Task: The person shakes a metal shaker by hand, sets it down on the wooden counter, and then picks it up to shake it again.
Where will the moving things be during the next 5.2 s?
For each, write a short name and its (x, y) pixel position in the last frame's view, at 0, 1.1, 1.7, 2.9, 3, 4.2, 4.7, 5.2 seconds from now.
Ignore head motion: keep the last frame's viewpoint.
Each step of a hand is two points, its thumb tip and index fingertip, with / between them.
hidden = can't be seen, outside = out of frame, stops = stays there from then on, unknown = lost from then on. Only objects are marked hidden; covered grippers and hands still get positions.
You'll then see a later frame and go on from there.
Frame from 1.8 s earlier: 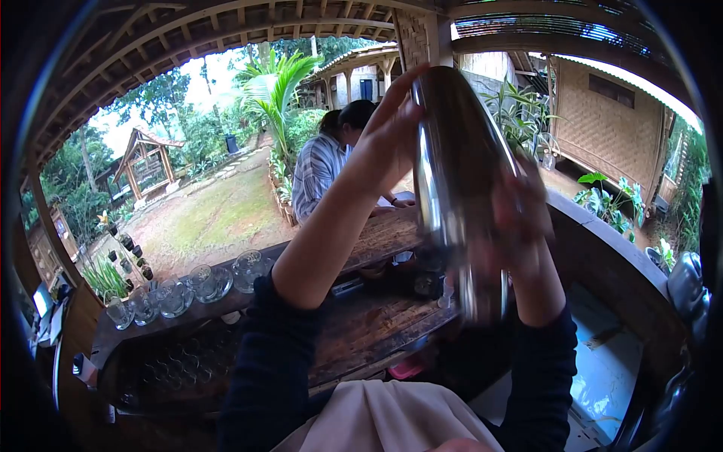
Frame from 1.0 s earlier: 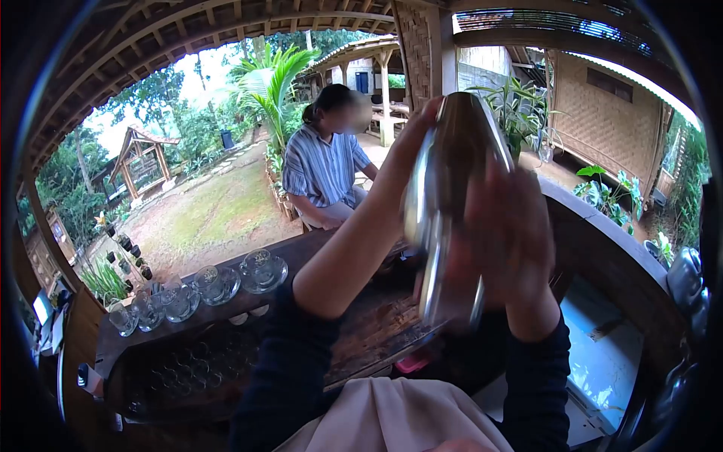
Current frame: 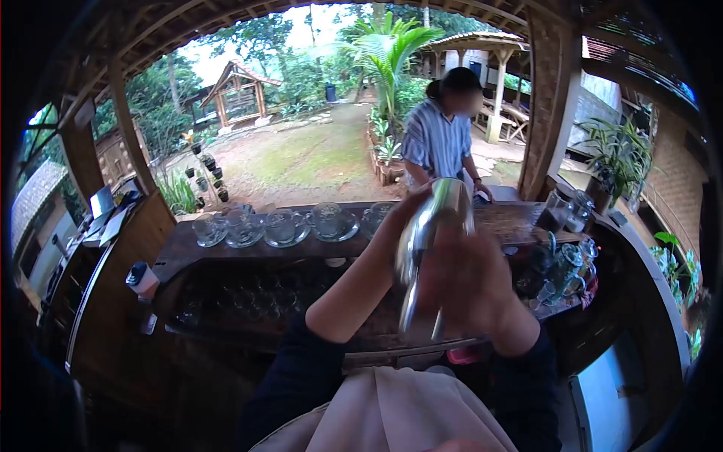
stainless steel cocktail shaker: (434, 251) (193, 326) (176, 347) (184, 259) (184, 256) (515, 234) (603, 219) (601, 235)
left hand: (425, 200)/(454, 192) (181, 290)/(197, 260) (153, 307)/(174, 280) (177, 247)/(191, 237) (178, 249)/(188, 239) (480, 149)/(500, 135) (574, 162)/(576, 135) (588, 172)/(592, 152)
right hand: (434, 303)/(434, 289) (198, 374)/(174, 376) (178, 384)/(166, 398) (175, 283)/(171, 255) (177, 286)/(170, 253) (505, 240)/(556, 196) (617, 236)/(639, 199) (603, 248)/(632, 217)

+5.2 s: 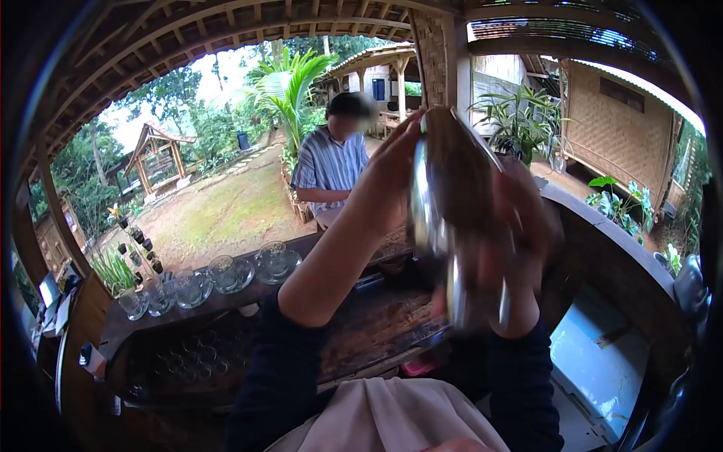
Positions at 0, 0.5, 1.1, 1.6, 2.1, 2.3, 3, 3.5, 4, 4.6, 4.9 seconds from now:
stainless steel cocktail shaker: (461, 209) (473, 196) (485, 271) (381, 314) (229, 353) (213, 295) (143, 325) (125, 341) (129, 354) (138, 362) (185, 316)
left hand: (430, 145)/(436, 121) (421, 127)/(440, 120) (424, 155)/(431, 106) (323, 241)/(346, 171) (195, 298)/(217, 240) (196, 271)/(218, 253) (147, 320)/(158, 309) (124, 343)/(137, 333) (130, 351)/(136, 342) (130, 326)/(140, 311) (186, 283)/(194, 272)
right hand: (452, 226)/(482, 171) (459, 237)/(513, 154) (455, 302)/(526, 292) (389, 288)/(438, 216) (245, 397)/(240, 402) (201, 316)/(194, 277) (129, 350)/(119, 324) (116, 366)/(104, 342) (113, 373)/(105, 350) (140, 399)/(123, 388) (180, 360)/(165, 334)

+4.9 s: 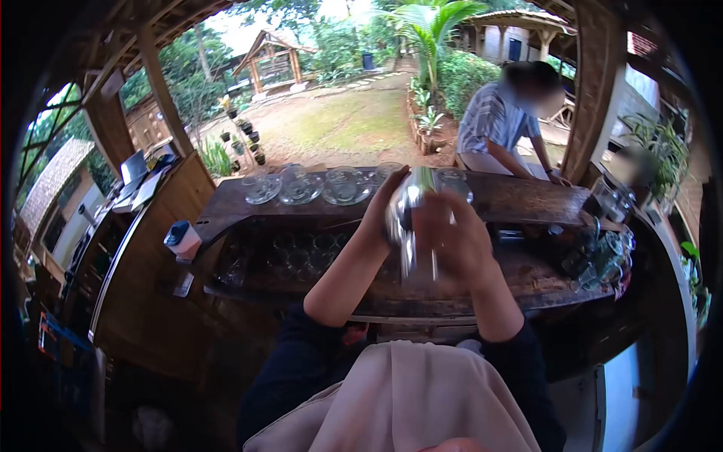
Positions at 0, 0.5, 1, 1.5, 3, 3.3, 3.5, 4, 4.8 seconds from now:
stainless steel cocktail shaker: (415, 217) (586, 207) (638, 212) (642, 191) (672, 230) (675, 268) (680, 267) (686, 267) (681, 281)
left hand: (399, 180)/(416, 172) (556, 152)/(569, 156) (628, 177)/(632, 162) (623, 168)/(628, 162) (663, 170)/(665, 164) (671, 199)/(680, 205) (679, 207)/(687, 216) (687, 205)/(698, 220) (683, 210)/(694, 214)
right hand: (416, 267)/(420, 233) (596, 235)/(625, 220) (644, 224)/(664, 208) (646, 210)/(669, 192) (670, 257)/(687, 249) (676, 284)/(696, 283) (673, 282)/(689, 288) (682, 275)/(699, 277) (672, 288)/(691, 290)

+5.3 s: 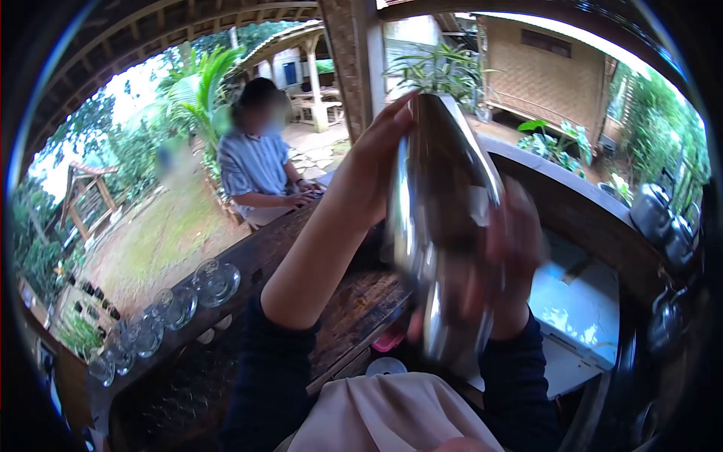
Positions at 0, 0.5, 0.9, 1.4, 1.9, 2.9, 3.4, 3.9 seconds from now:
stainless steel cocktail shaker: (445, 220) (308, 256) (200, 279) (136, 355) (115, 407) (112, 435) (115, 450) (117, 449)
left hand: (405, 127)/(420, 108) (270, 190)/(301, 177) (196, 270)/(213, 253) (135, 357)/(144, 341) (114, 408)/(113, 391) (109, 428)/(111, 415) (110, 442)/(105, 430) (107, 438)/(102, 419)
right hand: (428, 261)/(468, 227) (311, 309)/(304, 281) (184, 318)/(168, 276) (131, 390)/(115, 359) (115, 429)/(93, 407) outside/(92, 433) unknown

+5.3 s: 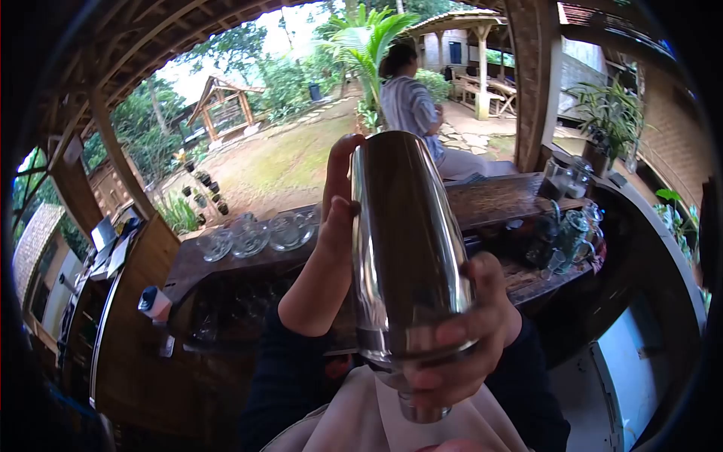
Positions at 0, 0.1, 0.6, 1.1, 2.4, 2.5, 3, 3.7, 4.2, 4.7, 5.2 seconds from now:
stainless steel cocktail shaker: (409, 271) (458, 231) (588, 185) (623, 192) (593, 184) (601, 222) (510, 251) (334, 300) (300, 348) (278, 331) (287, 325)
left hand: (348, 183)/(378, 143) (413, 146)/(424, 124) (547, 104)/(566, 103) (599, 117)/(611, 122) (573, 140)/(577, 128) (580, 149)/(585, 125) (465, 194)/(485, 180) (286, 275)/(309, 243) (240, 319)/(247, 289) (239, 305)/(249, 292) (246, 302)/(268, 276)
right hand: (396, 322)/(406, 357) (453, 278)/(467, 300) (589, 224)/(604, 220) (617, 214)/(641, 201) (594, 225)/(616, 197) (581, 245)/(603, 219) (504, 278)/(522, 277) (347, 345)/(334, 335) (324, 390)/(311, 383) (301, 366)/(288, 359) (309, 368)/(294, 361)

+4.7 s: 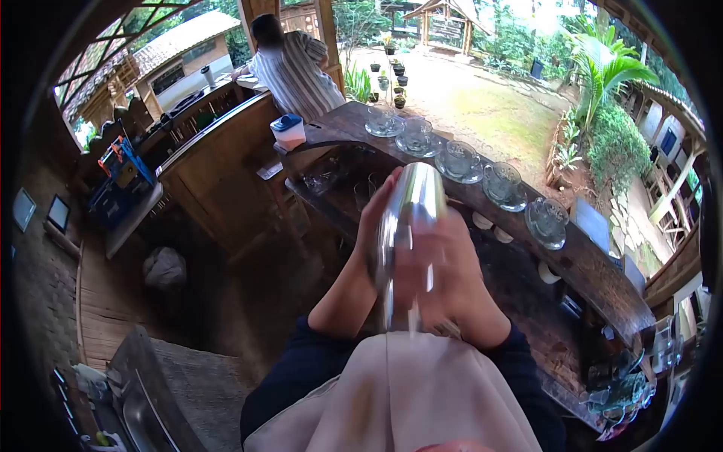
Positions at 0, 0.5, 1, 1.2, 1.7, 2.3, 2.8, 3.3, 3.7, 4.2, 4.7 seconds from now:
stainless steel cocktail shaker: (409, 240) (417, 241) (433, 252) (441, 211) (513, 183) (647, 309) hidden hidden hidden hidden hidden
left hand: (388, 187)/(409, 185) (394, 190)/(432, 185) (411, 186)/(446, 181) (417, 183)/(444, 181) (493, 149)/(518, 152) (656, 208)/(668, 186) unknown
right hand: (401, 287)/(401, 273) (404, 294)/(400, 279) (418, 300)/(420, 283) (430, 239)/(442, 198) (501, 212)/(531, 180) (587, 363)/(633, 382) unknown

